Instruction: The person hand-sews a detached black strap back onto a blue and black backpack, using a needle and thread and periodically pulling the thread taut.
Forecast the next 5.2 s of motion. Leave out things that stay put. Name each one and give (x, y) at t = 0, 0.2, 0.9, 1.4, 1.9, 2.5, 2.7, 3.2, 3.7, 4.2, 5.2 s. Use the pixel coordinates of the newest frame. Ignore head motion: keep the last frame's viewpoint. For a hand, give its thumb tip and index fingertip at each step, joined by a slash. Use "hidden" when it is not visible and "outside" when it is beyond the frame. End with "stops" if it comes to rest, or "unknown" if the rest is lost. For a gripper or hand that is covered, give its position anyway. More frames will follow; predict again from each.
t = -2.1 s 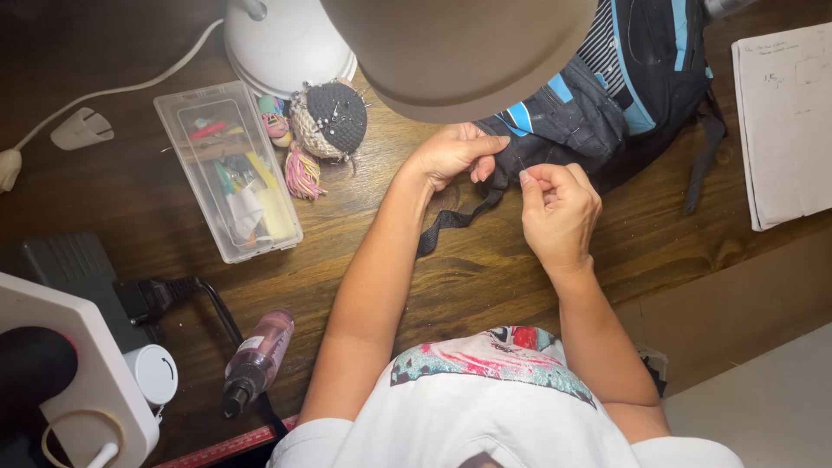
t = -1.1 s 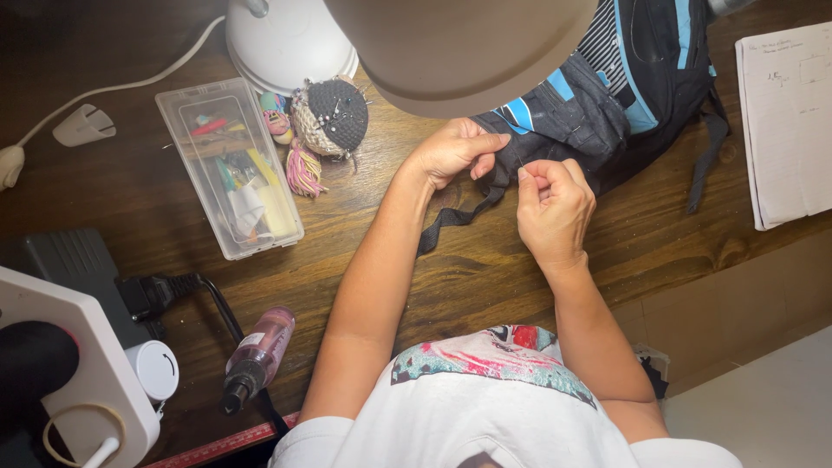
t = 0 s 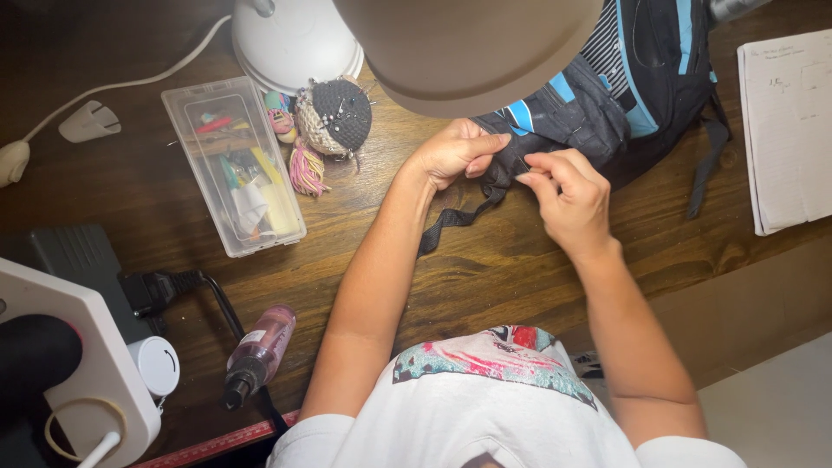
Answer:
blue and black backpack: (614, 97) (611, 95) (605, 95) (590, 113) (622, 85) (600, 91) (600, 91) (603, 91) (604, 92) (605, 91) (619, 81)
sewing needle with thread: (517, 175) (520, 174) (493, 158) hidden hidden (517, 178) (515, 172) (516, 167) (513, 159) (511, 174) hidden
left hand: (507, 138)/(481, 168) (507, 138)/(481, 169) (490, 122)/(504, 159) (503, 119)/(499, 158) (510, 142)/(488, 173) (504, 143)/(489, 169) (503, 143)/(488, 171) (505, 143)/(486, 171) (507, 141)/(487, 169) (505, 141)/(487, 167) (500, 132)/(480, 157)
right hand: (521, 169)/(527, 161) (524, 165)/(525, 160) (505, 165)/(509, 167) (596, 7)/outside outside (527, 184)/(526, 186) (522, 176)/(525, 176) (521, 173)/(523, 175) (517, 163)/(523, 165) (517, 167)/(522, 166) (544, 70)/(519, 104)

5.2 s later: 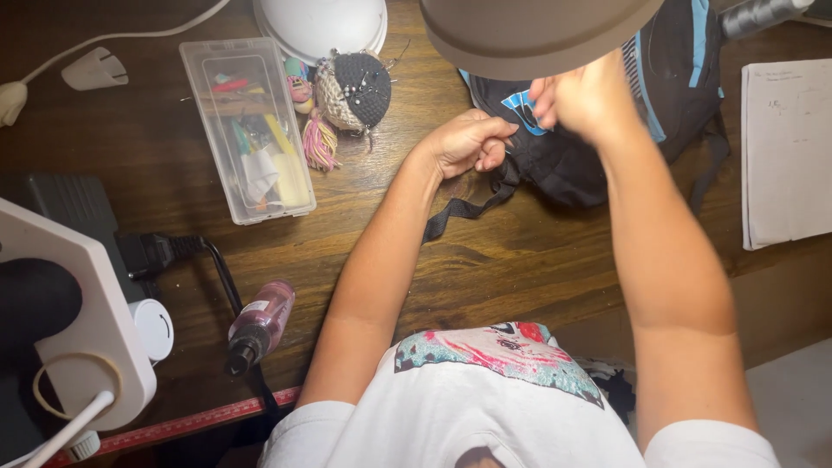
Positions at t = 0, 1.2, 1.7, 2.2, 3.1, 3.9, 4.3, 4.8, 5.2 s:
blue and black backpack: (637, 91) (611, 99) (611, 101) (609, 100) (612, 103) (609, 96) stops
sewing needle with thread: hidden (533, 169) (525, 154) stops
left hand: (515, 130)/(494, 154) (514, 128)/(512, 147) (515, 128)/(514, 147) (516, 131)/(503, 156) (507, 116)/(518, 149) (506, 116)/(513, 147) (519, 130)/(500, 160) (523, 127)/(489, 160) (523, 126)/(491, 158)
right hand: (567, 73)/(538, 105) (539, 175)/(534, 177) (530, 163)/(531, 167) (531, 160)/(530, 166) (530, 160)/(533, 161) (535, 170)/(534, 169) (535, 164)/(533, 164) (532, 156)/(534, 159) (532, 155)/(534, 158)

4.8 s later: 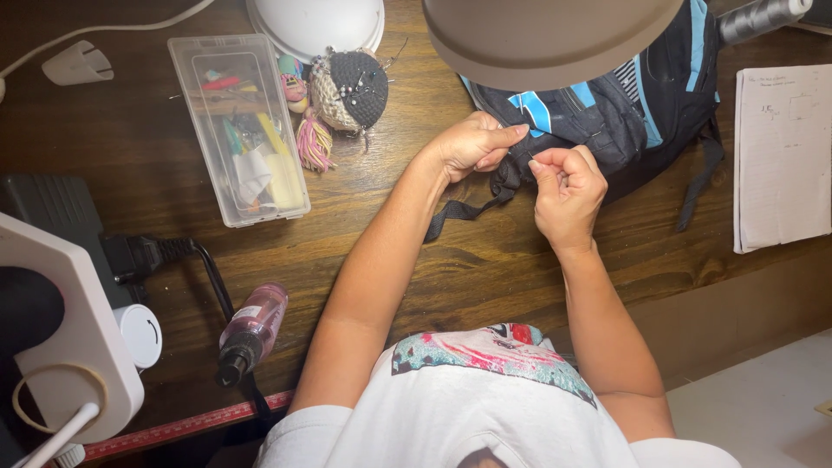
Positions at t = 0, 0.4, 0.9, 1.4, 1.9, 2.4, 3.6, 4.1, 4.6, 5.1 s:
blue and black backpack: (616, 96) (617, 95) (615, 98) (622, 103) (620, 96) (635, 84) (625, 100) (634, 97) stops
sewing needle with thread: (530, 157) (532, 159) (523, 155) (534, 169) (513, 151) (508, 147) (334, 238) (544, 227) (562, 239) (548, 226)
left hand: (526, 129)/(491, 162) (526, 128)/(493, 160) (517, 119)/(500, 139) (507, 112)/(518, 147) (479, 84)/(526, 152) (476, 84)/(520, 157) (533, 137)/(494, 172) (514, 131)/(486, 132) (514, 154)/(519, 162) (500, 202)/(501, 198)
right hand: (535, 158)/(537, 161) (536, 158)/(538, 161) (528, 150)/(535, 151) (537, 165)/(536, 158) (527, 156)/(526, 133) (517, 147)/(521, 150) (363, 234)/(346, 229) (547, 228)/(545, 223) (566, 237)/(568, 236) (555, 229)/(560, 234)

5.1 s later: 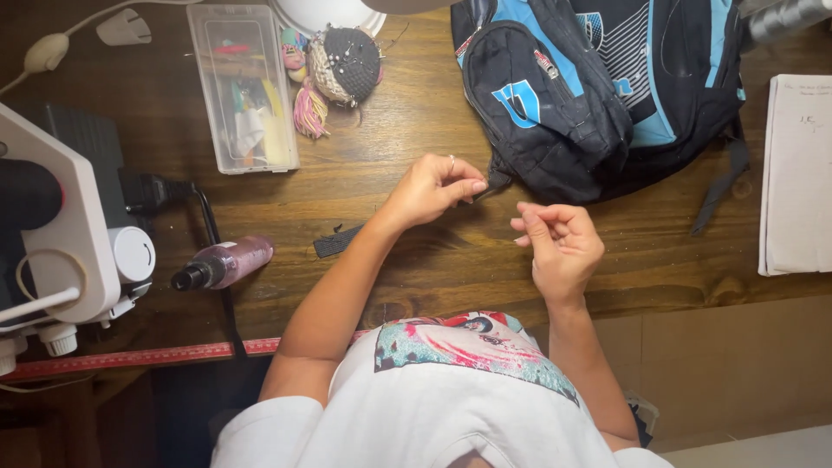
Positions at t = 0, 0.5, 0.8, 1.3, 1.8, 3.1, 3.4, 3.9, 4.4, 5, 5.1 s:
sewing needle with thread: (520, 208) (507, 181) (507, 183) (508, 178) (508, 177) (516, 178) (517, 187) (509, 176) (523, 179) (530, 177) (526, 183)
left hand: (480, 184)/(483, 181) (506, 181)/(510, 177) (504, 180)/(506, 174) (507, 181)/(509, 175) (506, 180)/(509, 172) (499, 187)/(500, 184) (486, 211)/(485, 207) (482, 207)/(482, 207) (487, 214)/(476, 221) (494, 240)/(498, 244) (495, 243)/(501, 245)
right hand: (527, 211)/(531, 216) (511, 182)/(518, 188) (512, 184)/(514, 182) (512, 178)/(512, 178) (514, 178)/(512, 178) (523, 174)/(525, 179) (524, 183)/(526, 189) (511, 169)/(518, 176) (520, 172)/(527, 182) stops

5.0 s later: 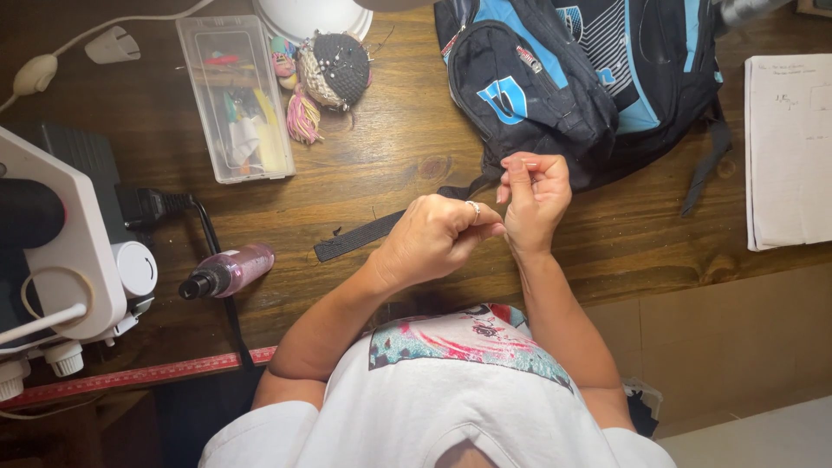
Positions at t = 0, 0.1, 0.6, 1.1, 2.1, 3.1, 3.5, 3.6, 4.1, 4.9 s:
blue and black backpack: (585, 74) (585, 74) (585, 74) (590, 78) (586, 81) (581, 85) stops
sewing needle with thread: (523, 162) (519, 169) (505, 235) (578, 169) (587, 136) (512, 148) (508, 150) stops
left hand: (493, 225)/(497, 229) (494, 228)/(500, 230) (477, 221)/(482, 209) (494, 113)/(486, 123) (508, 114)/(480, 135) (503, 122)/(490, 145) (502, 129)/(490, 147) (501, 128)/(490, 146) (502, 126)/(488, 146) (505, 129)/(494, 149)
right hand: (517, 158)/(522, 170) (516, 161)/(521, 172) (520, 236)/(527, 241) (594, 166)/(594, 168) (590, 131)/(589, 138) (515, 154)/(514, 157) (510, 155)/(509, 159) (510, 154)/(508, 159) (508, 149)/(507, 154) (506, 149)/(508, 152)

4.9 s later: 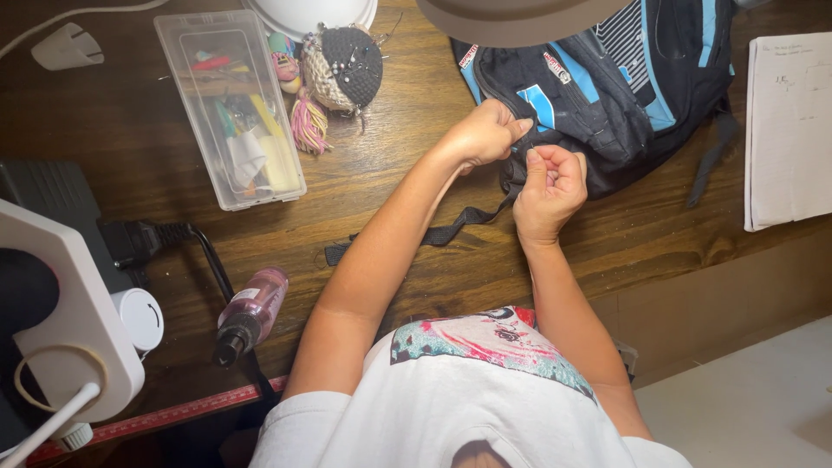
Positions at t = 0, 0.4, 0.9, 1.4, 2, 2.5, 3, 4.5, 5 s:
blue and black backpack: (608, 81) (609, 81) (607, 80) (608, 79) (607, 76) (605, 74) (600, 67) (601, 41) (601, 41)
sewing needle with thread: (532, 148) (534, 148) (530, 144) (534, 145) (531, 146) (525, 141) (527, 145) (518, 124) (509, 133)
left hand: (524, 123)/(513, 144) (525, 122)/(515, 145) (522, 123)/(514, 146) (525, 120)/(516, 141) (526, 120)/(518, 143) (525, 119)/(516, 139) (518, 118)/(509, 138) (402, 355)/(406, 356) (490, 154)/(486, 135)
right hand: (534, 149)/(536, 152) (539, 151)/(539, 153) (538, 146)/(545, 145) (539, 150)/(543, 159) (539, 142)/(554, 166) (533, 140)/(548, 151) (523, 152)/(536, 134) (532, 115)/(519, 117) (512, 130)/(520, 136)

